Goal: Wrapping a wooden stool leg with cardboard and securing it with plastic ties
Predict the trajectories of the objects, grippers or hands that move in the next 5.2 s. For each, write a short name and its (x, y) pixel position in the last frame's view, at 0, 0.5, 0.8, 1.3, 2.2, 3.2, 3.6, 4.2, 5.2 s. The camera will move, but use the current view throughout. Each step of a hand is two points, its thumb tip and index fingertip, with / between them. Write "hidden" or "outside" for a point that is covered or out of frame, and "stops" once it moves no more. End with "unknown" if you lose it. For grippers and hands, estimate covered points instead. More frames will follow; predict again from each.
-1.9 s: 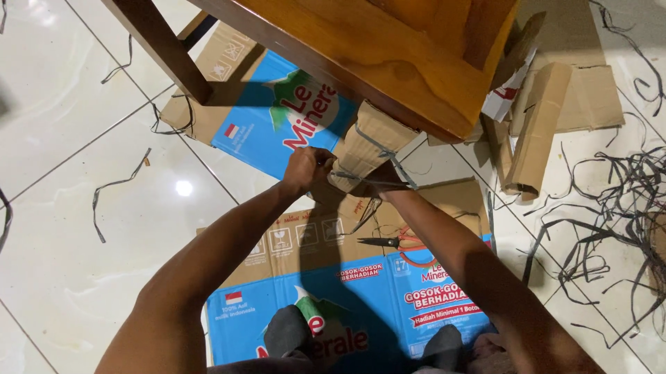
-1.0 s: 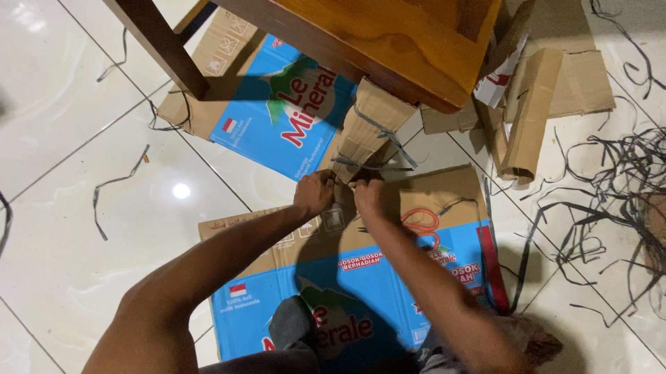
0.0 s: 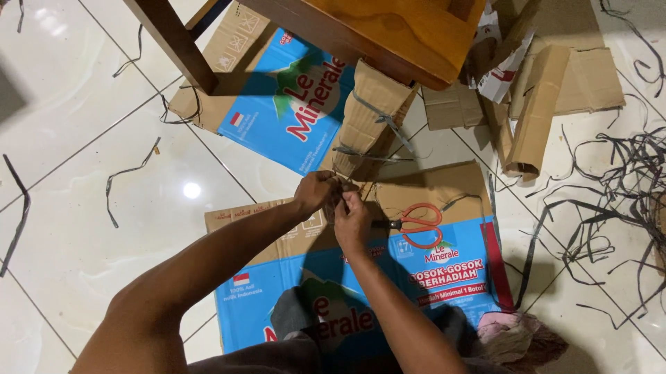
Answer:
left hand: (340, 179)/(342, 185) (335, 186)/(339, 187) (338, 188)/(341, 187) (334, 195)/(334, 197) (350, 182)/(338, 184) (347, 188)/(348, 189) (347, 181)/(342, 171) (339, 186)/(337, 182) (347, 191)/(345, 185)
right hand: (339, 201)/(340, 196) (336, 205)/(335, 197) (343, 177)/(344, 173) (338, 177)/(336, 180) (358, 193)/(353, 188) (356, 189)/(349, 180) (355, 184)/(352, 183) (352, 181)/(351, 178) (354, 187)/(353, 184)

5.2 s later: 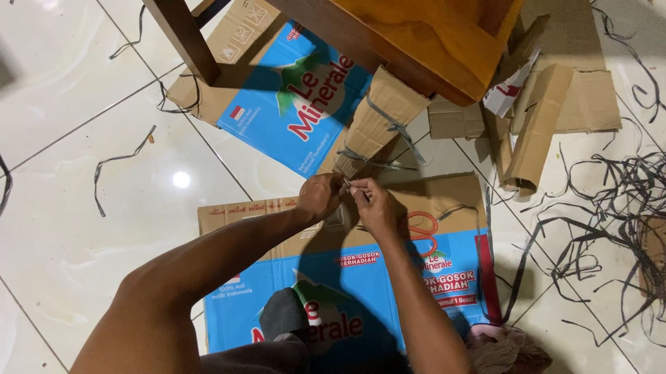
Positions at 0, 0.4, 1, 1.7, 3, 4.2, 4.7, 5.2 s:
thin plastic tie string: (347, 184) (348, 185) (351, 184) (360, 185) (356, 188) (352, 186) stops
right hand: (354, 190)/(352, 187) (357, 192)/(355, 188) (361, 189)/(354, 192) (364, 179)/(363, 179) (367, 190)/(362, 191) (355, 186)/(354, 182) (353, 189)/(352, 181) (357, 192)/(352, 179)

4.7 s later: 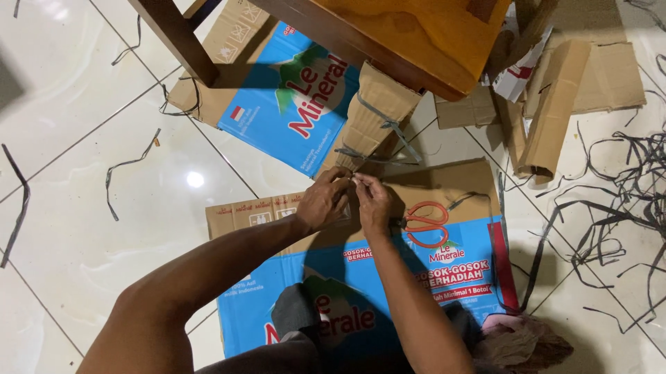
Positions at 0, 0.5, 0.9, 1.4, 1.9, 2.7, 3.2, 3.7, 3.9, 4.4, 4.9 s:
left hand: (347, 193)/(350, 189) (353, 180)/(353, 181) (348, 184)/(349, 179) (352, 177)/(347, 177) (350, 176)/(348, 177) (348, 184)/(355, 179) (349, 176)/(349, 182) stops
right hand: (356, 182)/(355, 174) (361, 184)/(355, 171) (360, 183)/(356, 174) (360, 185)/(359, 178) (360, 184)/(358, 177) (358, 178)/(356, 176) (358, 178)/(354, 178) (360, 180)/(356, 178) (359, 177)/(356, 177) (362, 184)/(357, 181) (364, 194)/(361, 191)

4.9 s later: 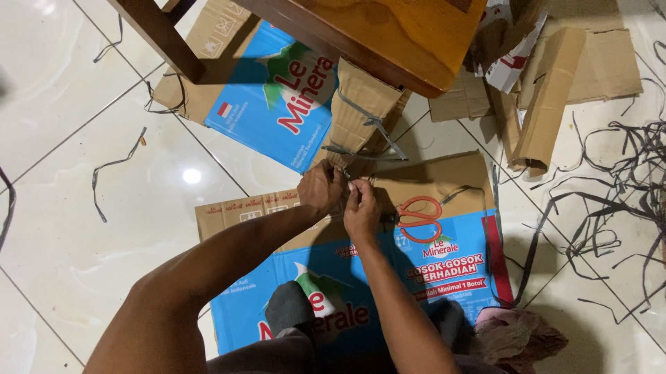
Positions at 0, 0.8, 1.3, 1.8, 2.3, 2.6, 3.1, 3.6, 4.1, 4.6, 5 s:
wooden stool: (349, 29) (349, 29) (349, 29) (349, 29) (349, 29) (349, 29) (349, 29) (349, 29) (349, 29) outside outside
thin plastic tie string: (347, 177) (349, 178) (349, 180) (346, 177) (355, 190) hidden hidden hidden hidden hidden hidden
left hand: (339, 168)/(334, 177) (345, 174)/(343, 181) (341, 174)/(337, 176) (332, 169)/(330, 169) (307, 152)/(314, 147) (322, 154)/(329, 137) (325, 157)/(328, 130) (306, 130)/(318, 117) (203, 82)/(207, 78) (168, 84)/(148, 65) (183, 87)/(159, 69)
right hand: (354, 189)/(350, 186) (349, 191)/(345, 185) (346, 197)/(350, 183) (358, 187)/(352, 178) (415, 134)/(415, 123) (335, 130)/(371, 122) (334, 112)/(358, 110) (338, 141)/(373, 122) (367, 141)/(381, 126) (328, 145)/(346, 165) (336, 170)/(345, 186)

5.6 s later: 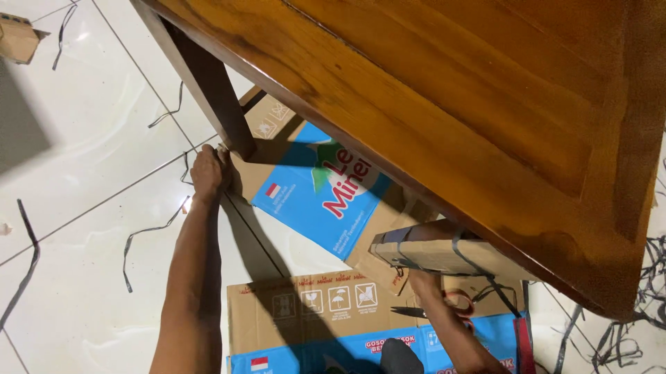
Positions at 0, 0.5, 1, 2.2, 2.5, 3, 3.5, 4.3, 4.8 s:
wooden stool: (442, 114) (405, 112) (374, 121) (414, 79) (431, 90) (385, 101) stops
flattened blue Le Minerale carton: (325, 189) (326, 199) (332, 227) (376, 177) (384, 172) (372, 159) stops
left hand: (222, 149)/(214, 153) (219, 183)/(215, 191) (229, 206)/(224, 216) (282, 223)/(280, 234) (297, 229)/(290, 238) (310, 255)/(289, 250) (310, 284)/(308, 277) (454, 338)/(450, 332) (479, 330)/(472, 321)
right hand: (413, 261)/(418, 257) (427, 254)/(428, 250) (445, 254)/(447, 249) (475, 181)/(479, 190) (441, 228)/(442, 233) (370, 263)/(367, 253) (315, 292)/(309, 268) (493, 350)/(485, 342) outside

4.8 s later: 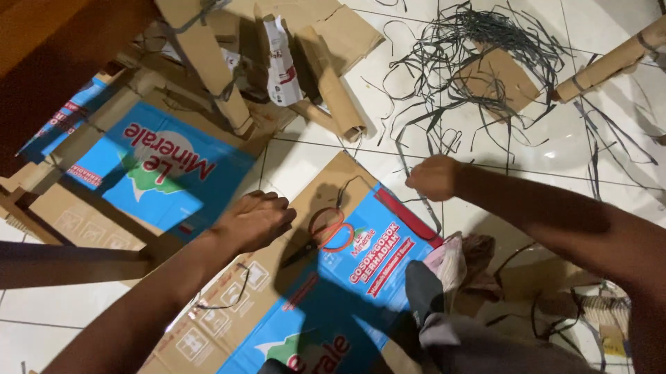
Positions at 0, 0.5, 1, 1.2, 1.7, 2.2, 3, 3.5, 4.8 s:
long folded brown cardboard piece: (330, 83) (331, 85) (326, 88) (320, 139) (246, 207) (242, 216) (250, 209) (257, 221) (132, 261)
left hand: (290, 228)/(286, 226) (327, 218)/(320, 216) (305, 201)/(303, 200) (297, 189)/(287, 189) (234, 223)/(233, 217) (213, 253)/(207, 241) (198, 202)/(215, 198) (206, 231)/(210, 216) (35, 320)/(16, 322)
right hand: (415, 189)/(409, 187) (359, 135)/(365, 122) (344, 138)/(353, 131) (333, 193)/(331, 171) (265, 269)/(256, 234) (228, 254)/(219, 214) (186, 218)/(204, 212) (213, 227)/(222, 212) (123, 260)/(144, 241)

